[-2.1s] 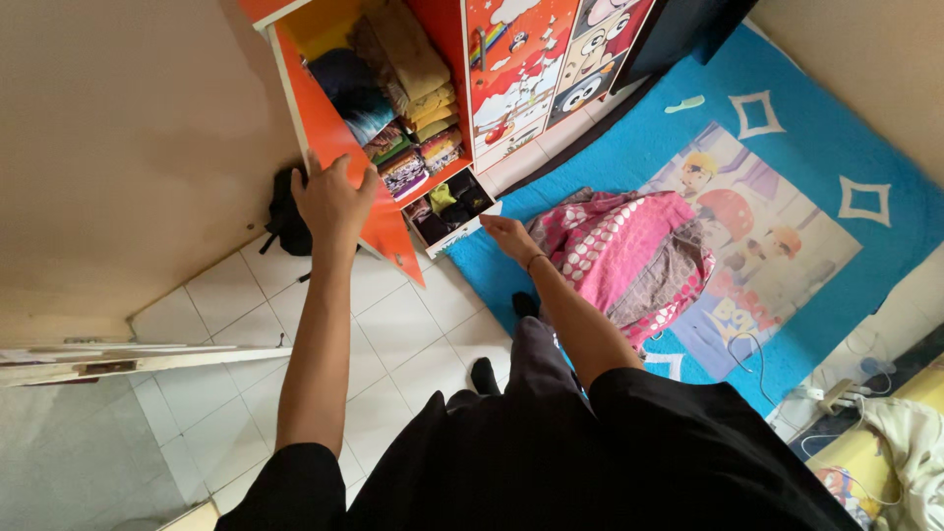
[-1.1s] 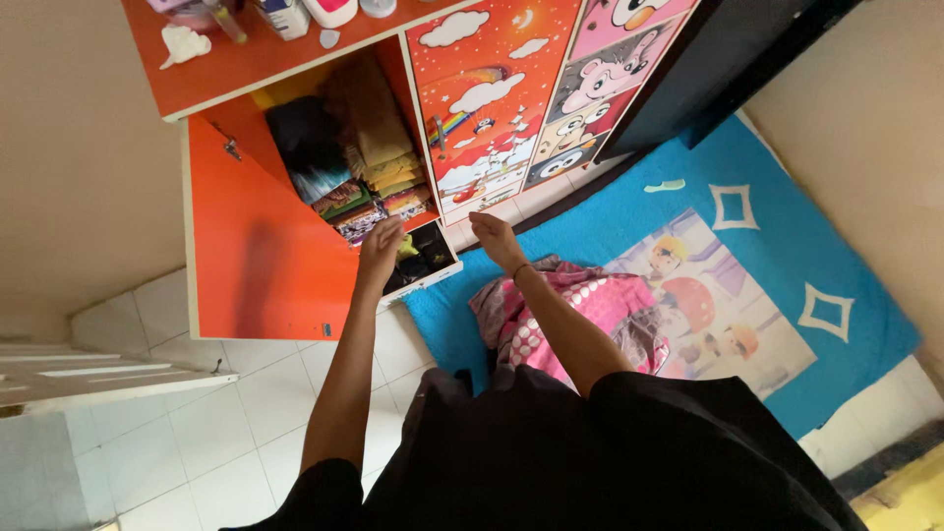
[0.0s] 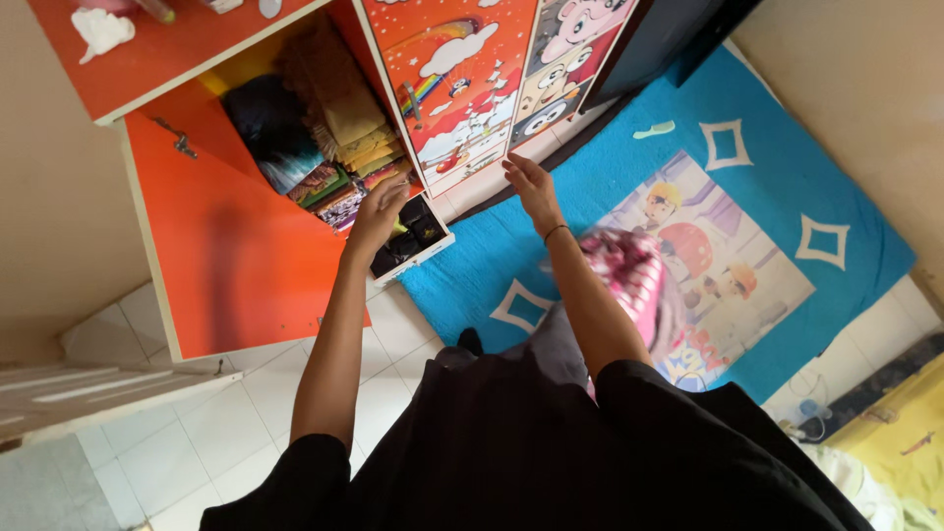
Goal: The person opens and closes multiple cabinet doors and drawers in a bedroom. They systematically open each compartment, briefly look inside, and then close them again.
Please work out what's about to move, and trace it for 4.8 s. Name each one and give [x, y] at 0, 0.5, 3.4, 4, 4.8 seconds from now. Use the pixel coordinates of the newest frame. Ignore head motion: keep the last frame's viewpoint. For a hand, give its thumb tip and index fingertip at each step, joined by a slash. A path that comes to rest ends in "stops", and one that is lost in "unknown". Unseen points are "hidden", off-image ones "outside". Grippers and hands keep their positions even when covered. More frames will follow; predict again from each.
white drawer with yellow interior: [468, 167] [468, 167] [485, 190] [473, 193] [473, 193]
red rainbow cabinet door: [454, 81] [454, 81] [454, 81] [463, 117] [499, 147]
left hand: [408, 192]/[408, 176] [449, 175]/[443, 163] unknown
right hand: [513, 168]/[510, 155] [547, 167]/[540, 161] [502, 198]/[506, 199] [432, 111]/[430, 108] [492, 158]/[502, 150]

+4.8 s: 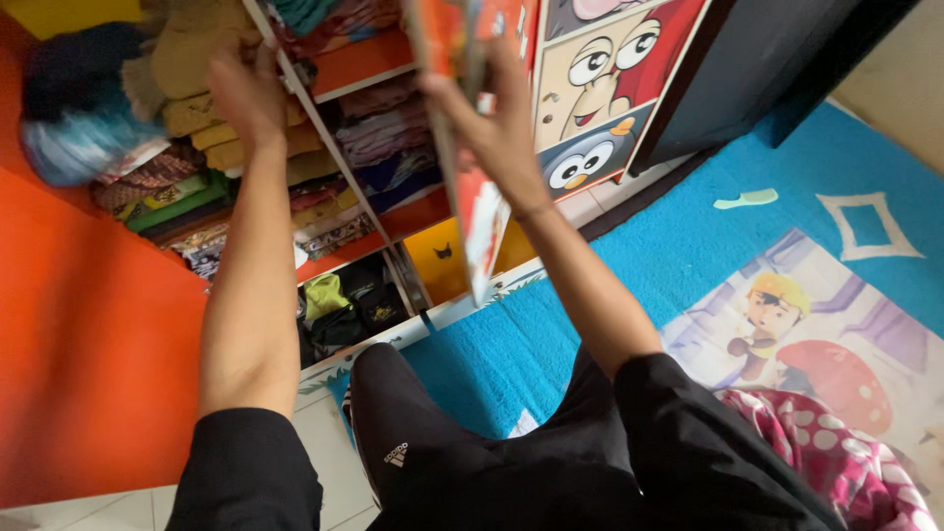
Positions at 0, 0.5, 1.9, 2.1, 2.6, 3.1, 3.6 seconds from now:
red rainbow cabinet door: [475, 118] [628, 114] outside outside outside outside outside
left hand: [268, 42]/[256, 44] [292, 38]/[251, 14] unknown
right hand: [431, 83]/[463, 76] [799, 7]/[777, 25] outside unknown

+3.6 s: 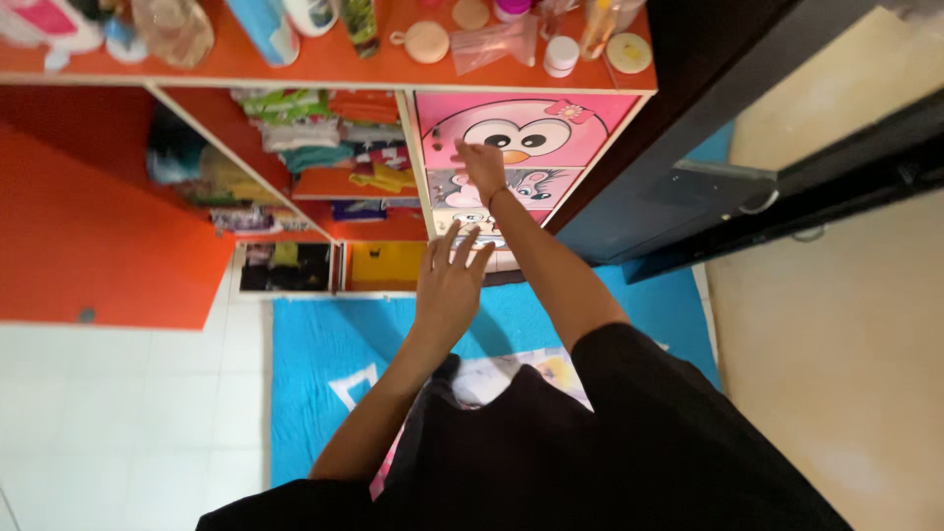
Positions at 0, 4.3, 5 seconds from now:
grey cabinet door with pink mouse: [509, 187] [490, 161] [540, 270]
left hand: [476, 270]/[489, 238] [487, 313]/[485, 307] [519, 315]/[514, 301]
right hand: [459, 141]/[455, 152] [415, 175]/[417, 172] [538, 312]/[541, 306]

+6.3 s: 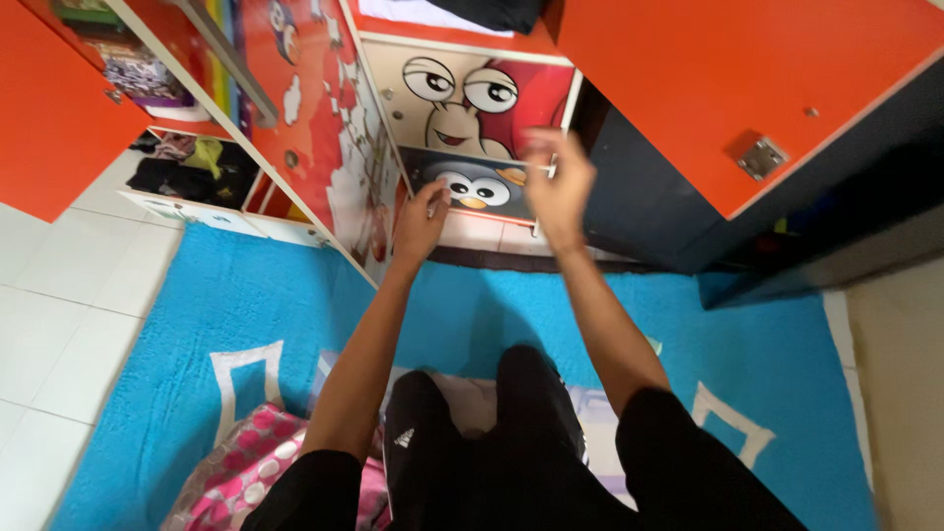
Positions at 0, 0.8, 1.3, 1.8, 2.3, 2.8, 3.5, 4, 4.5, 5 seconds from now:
beige and red snail cabinet door: [469, 103] [470, 112] [512, 173] [607, 188] [628, 187] [626, 178] stops
dark penguin cabinet door: [475, 187] [475, 187] [475, 187] [475, 187] [475, 187] [475, 187] [475, 177] [493, 204] [551, 251] [582, 249]
left hand: [448, 196]/[445, 181] [400, 172]/[393, 147] [475, 206]/[479, 174] [599, 269]/[603, 245] [529, 262]/[533, 246] [448, 219]/[447, 203] [420, 189]/[418, 172] [449, 233]/[449, 214] [537, 305]/[549, 281] [561, 309]/[571, 291]
right hand: [542, 150]/[537, 146] [395, 136]/[382, 121] [468, 259]/[469, 242] [638, 254]/[650, 261] [683, 238]/[698, 246] [495, 240]/[497, 225] [422, 195]/[418, 179] [440, 270]/[443, 255] [537, 324]/[548, 309] [612, 298]/[615, 303]

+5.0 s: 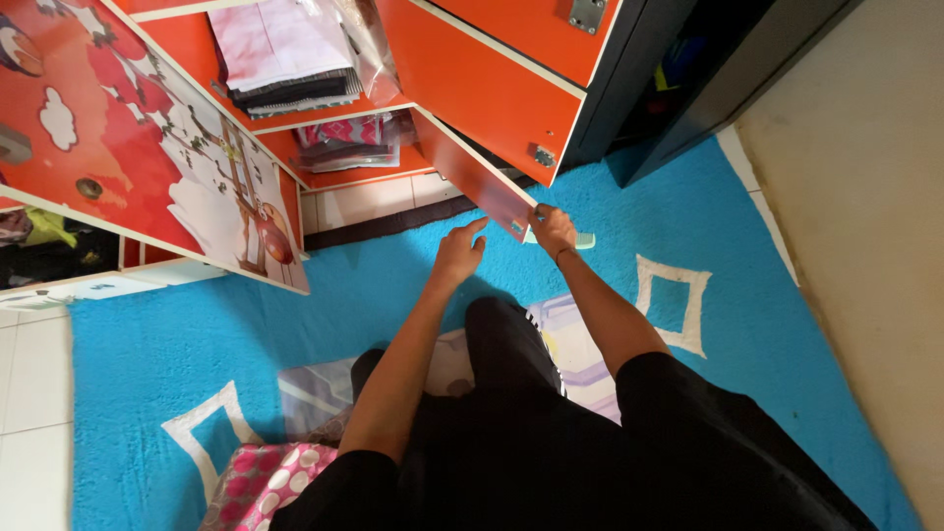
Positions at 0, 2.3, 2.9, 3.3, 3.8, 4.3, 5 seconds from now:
grey cabinet door with pink mouse: [538, 30] [538, 30] [538, 30] [538, 30] [538, 30] [538, 30] [463, 20]
dark penguin cabinet door: [475, 174] [451, 156] stops
left hand: [483, 240]/[486, 219] [372, 109]/[364, 77] outside unknown
right hand: [529, 211]/[535, 215] outside outside unknown

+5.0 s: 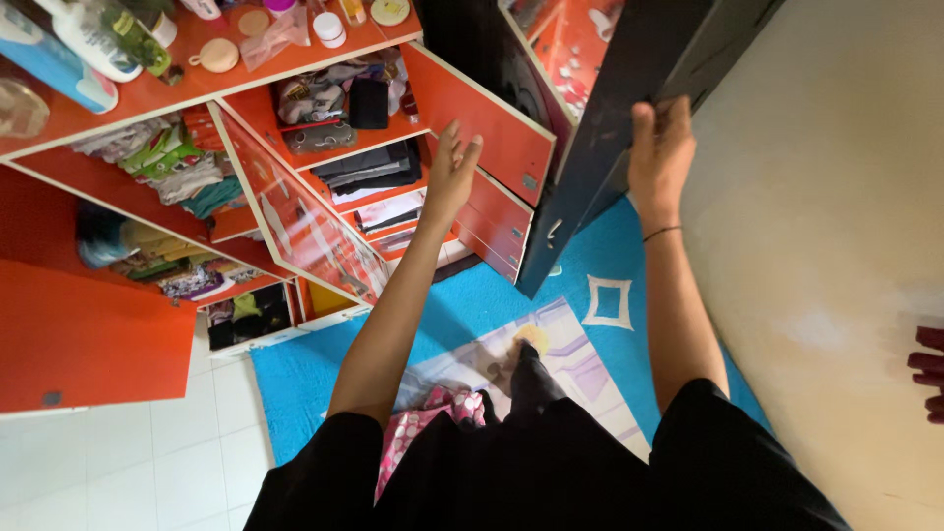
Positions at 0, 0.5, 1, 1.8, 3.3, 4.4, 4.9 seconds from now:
pink owl cabinet door: [484, 125] [450, 129] [450, 108] hidden hidden hidden hidden
grey cabinet door with pink mouse: [487, 207] [466, 203] [451, 195] hidden hidden hidden hidden
beige and red snail cabinet door: [487, 240] [479, 242] [518, 236] hidden hidden hidden hidden
black mirrored wardrobe door: [597, 125] [519, 108] [600, 103] [900, 32] stops
plain black wardrobe door: [723, 59] [723, 59] [723, 59] [723, 59] outside outside outside
left hand: [477, 139]/[457, 118] [471, 149]/[467, 143] [474, 153]/[455, 130] [697, 58]/[697, 28] outside outside [848, 75]/[848, 39]
right hand: [641, 103]/[654, 118] [509, 162]/[539, 162] [515, 171]/[542, 159] [632, 107]/[629, 97] outside outside [937, 31]/outside

